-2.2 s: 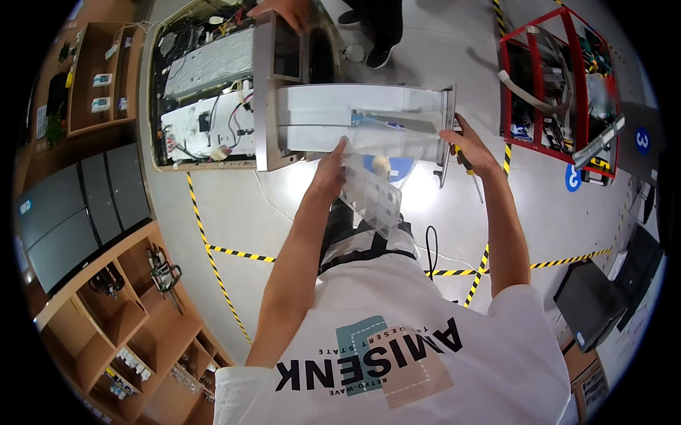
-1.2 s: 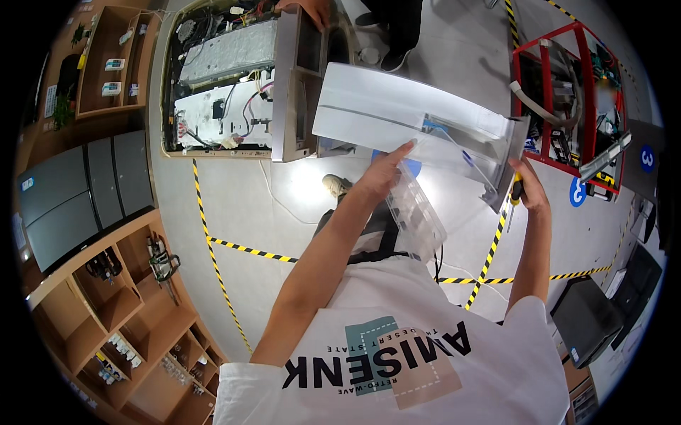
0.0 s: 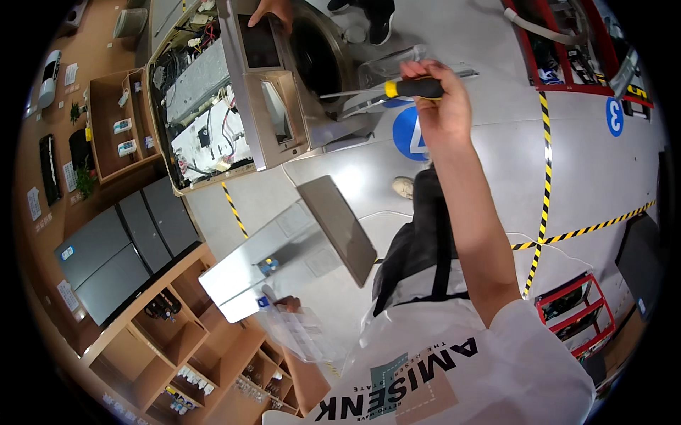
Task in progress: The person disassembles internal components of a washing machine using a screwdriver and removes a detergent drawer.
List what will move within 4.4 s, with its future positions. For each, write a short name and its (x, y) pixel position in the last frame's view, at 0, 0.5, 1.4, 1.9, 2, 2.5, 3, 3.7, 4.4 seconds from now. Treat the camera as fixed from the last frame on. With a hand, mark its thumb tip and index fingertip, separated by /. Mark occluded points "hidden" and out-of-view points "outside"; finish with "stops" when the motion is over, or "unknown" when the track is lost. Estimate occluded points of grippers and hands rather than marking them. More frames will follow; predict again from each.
white detergent drawer: (282, 253) (326, 259) (345, 253) (337, 257) (335, 256) (341, 252) (342, 256) (341, 254) (346, 250)
yellow and black screwdriver: (394, 89) (353, 79) (354, 123) (340, 145) (338, 143) (344, 140) (352, 150) (341, 154) (357, 154)
clear plastic compartment box: (298, 327) (345, 329) (361, 308) (363, 313) (361, 312) (360, 317) (358, 321) (358, 312) (367, 308)
left hand: (265, 307)/(287, 301) (303, 292)/(328, 287) (330, 283)/(355, 281) (324, 283)/(348, 282) (321, 284)/(346, 282) (317, 278)/(342, 275) (323, 277)/(347, 279) (330, 279)/(347, 282) (333, 278)/(346, 279)
right hand: (435, 67)/(428, 65) (375, 66)/(366, 67) (382, 116)/(378, 120) (367, 151)/(358, 138) (362, 153)/(356, 135) (358, 144)/(360, 136) (372, 156)/(371, 147) (358, 164)/(358, 156) (367, 156)/(374, 150)

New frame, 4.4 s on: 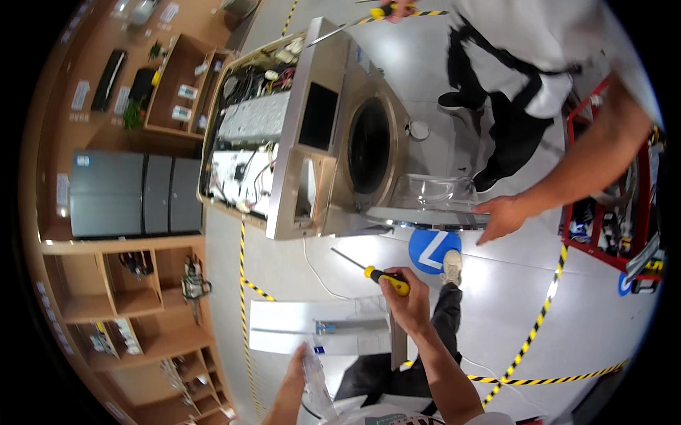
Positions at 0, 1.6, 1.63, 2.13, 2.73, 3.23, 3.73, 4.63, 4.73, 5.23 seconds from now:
white detergent drawer: (325, 327) (459, 412) (480, 407) (495, 395) (520, 408) (544, 421) (620, 343) hidden hidden hidden
yellow and black screwdriver: (373, 274) outside outside (556, 422) hidden hidden hidden hidden hidden hidden
clear plastic compartment box: (317, 380) outside outside outside outside outside (575, 393) (642, 311) (644, 307) (647, 297)
left hand: (302, 345)/(312, 350) outside/(443, 414) outside/(451, 410) (473, 424)/(482, 412) outside/(502, 424) outside (623, 350)/(615, 342) unknown
right hand: (381, 281)/(389, 277) (537, 422)/(562, 382) (542, 422)/(566, 383) (564, 409)/(577, 386) unknown

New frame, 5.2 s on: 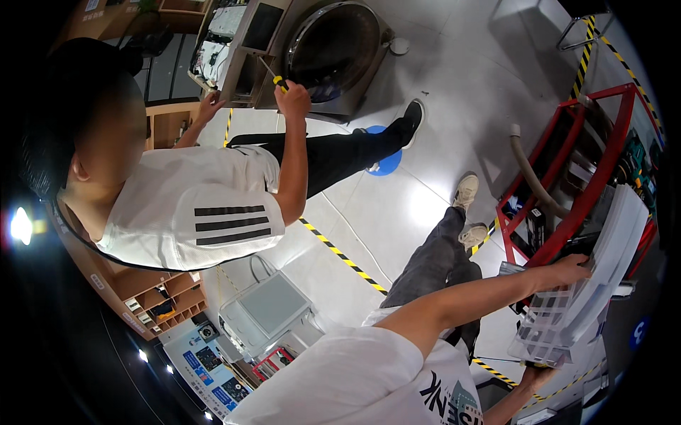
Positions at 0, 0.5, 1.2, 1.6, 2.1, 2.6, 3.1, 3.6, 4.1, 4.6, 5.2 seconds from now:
white detergent drawer: (609, 266) (607, 264) (591, 252) (592, 231) (603, 225) (609, 223) (608, 276) (493, 273) (462, 263) (457, 235) (449, 228)
yellow and black screwdriver: (529, 363) (530, 357) (530, 348) (527, 344) (534, 339) (542, 323) (509, 380) (476, 385) (474, 332) (477, 303) (478, 274)
clear plastic compartment box: (545, 322) (543, 320) (489, 279) (401, 262) (379, 291) (355, 274) (357, 293) (356, 340) (373, 349) (357, 332) (357, 329)
left hand: (588, 275)/(588, 260) (585, 276)/(587, 263) (523, 239)/(526, 250) (433, 222)/(440, 235) (385, 260)/(399, 269) (351, 258)/(365, 265) (356, 276)/(361, 284) (351, 321)/(358, 324) (371, 325)/(372, 331) (355, 312)/(358, 318) (351, 306)/(356, 311)
right hand: (566, 356)/(559, 346) (567, 354)/(560, 342) (555, 352)/(548, 346) (557, 339)/(552, 327) (573, 330)/(558, 324) (575, 316)/(564, 316) (538, 383)/(536, 372) (488, 376)/(495, 363) (475, 316)/(490, 307) (473, 277)/(490, 270) (474, 262)/(487, 252)

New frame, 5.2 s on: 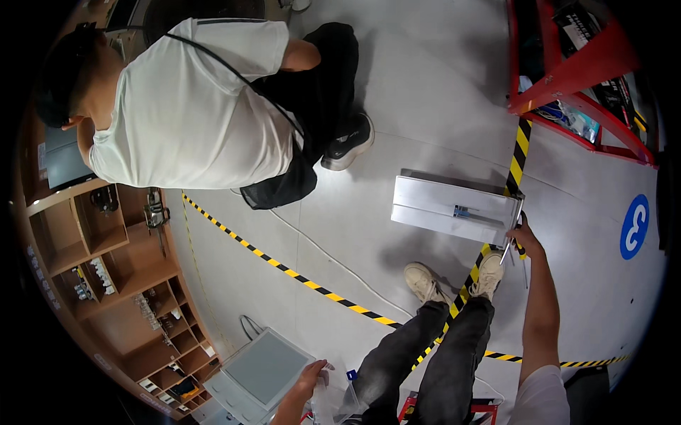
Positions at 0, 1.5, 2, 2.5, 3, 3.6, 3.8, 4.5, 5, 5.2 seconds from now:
yellow and black screwdriver: (521, 253) (354, 300) (305, 266) (217, 249) (124, 163) (121, 83) (119, 83) (114, 90) stops
clear plastic compartment box: (338, 396) (291, 387) (242, 359) (208, 310) (169, 266) (154, 213) (152, 198) (145, 167) (139, 163) (134, 156)
left hand: (322, 362)/(332, 368) (275, 376)/(285, 380) (234, 354)/(241, 356) (205, 304)/(210, 306) (166, 245)/(168, 249) (151, 205)/(157, 206) (151, 189)/(156, 191) (146, 155)/(148, 160) (139, 151)/(143, 154) (134, 142)/(139, 145)
right hand: (510, 236)/(522, 213) (347, 319)/(360, 303) (300, 279)/(314, 273) (214, 256)/(221, 252) (121, 160)/(134, 158) (120, 81)/(126, 77) (119, 83)/(124, 79) (117, 89)/(120, 87) stops

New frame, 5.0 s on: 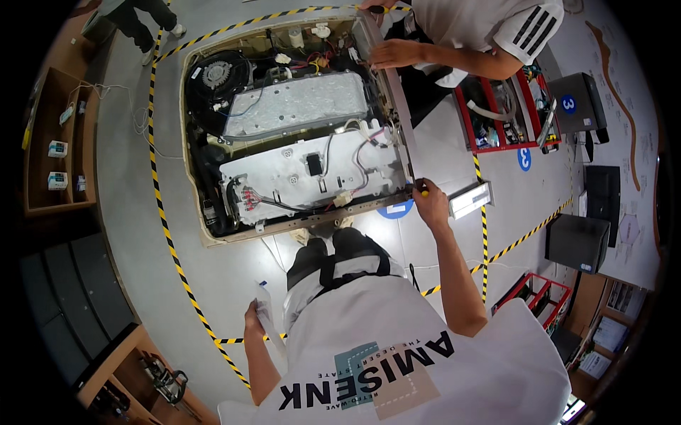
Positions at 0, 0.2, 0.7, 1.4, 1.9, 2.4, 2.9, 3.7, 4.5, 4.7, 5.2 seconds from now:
yellow and black screwdriver: (425, 192) (424, 192) (423, 175) (435, 175) (449, 172) (473, 186) (478, 182) (468, 173) (454, 202) (413, 186) (411, 169)
clear plastic compartment box: (267, 313) (261, 308) (264, 304) (267, 312) (263, 314) (260, 312) (260, 279) (265, 260) (251, 207) (250, 199) (254, 197)
washing machine control panel: (394, 96) (398, 99) (399, 100) (411, 102) (423, 100) (432, 106) (435, 109) (432, 111) (423, 113) (417, 113) (417, 113)
white wire connector with wires: hidden hidden hidden hidden hidden hidden (411, 139) (411, 139) (411, 139) (411, 139) (362, 138)
left hand: (253, 301)/(264, 300) (247, 292)/(258, 291) (249, 288)/(259, 289) (250, 297)/(264, 299) (246, 297)/(260, 299) (243, 290)/(255, 291) (226, 245)/(239, 250) (226, 230)/(236, 236) (202, 179)/(212, 196) (206, 173)/(209, 187) (233, 170)/(216, 170)
right hand: (416, 190)/(419, 186) (415, 189)/(419, 184) (408, 173)/(417, 176) (425, 176)/(432, 174) (443, 173)/(449, 172) (452, 170)/(457, 169) (456, 166)/(462, 164) (456, 170)/(464, 169) (443, 192)/(448, 194) (406, 185)/(409, 185) (368, 144)/(366, 128)

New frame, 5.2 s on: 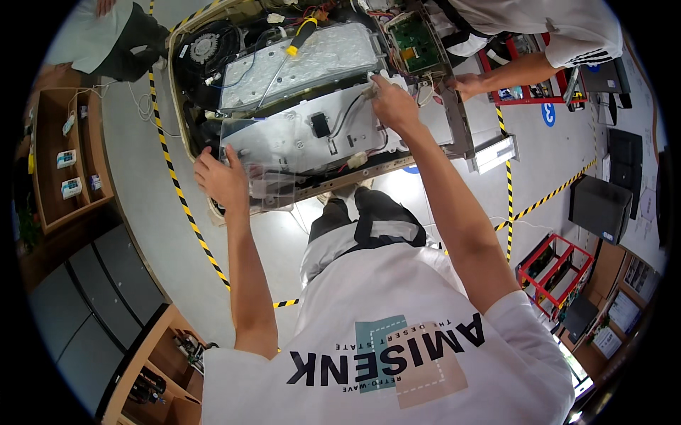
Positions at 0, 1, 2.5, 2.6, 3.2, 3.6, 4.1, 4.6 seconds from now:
yellow and black screwdriver: (429, 124) (421, 85) (407, 100) (407, 100) (422, 109) (423, 109) (425, 111) (427, 112)
left hand: (232, 143)/(216, 146) (368, 95)/(368, 93) (370, 97)/(370, 98) (370, 98)/(370, 99) (373, 100)/(370, 103) (373, 106)/(370, 109) stops
right hand: (380, 98)/(376, 81) (404, 87)/(404, 80) (377, 97)/(378, 97) (377, 97)/(377, 97) (380, 100)/(380, 103) (382, 103)/(381, 106) stops

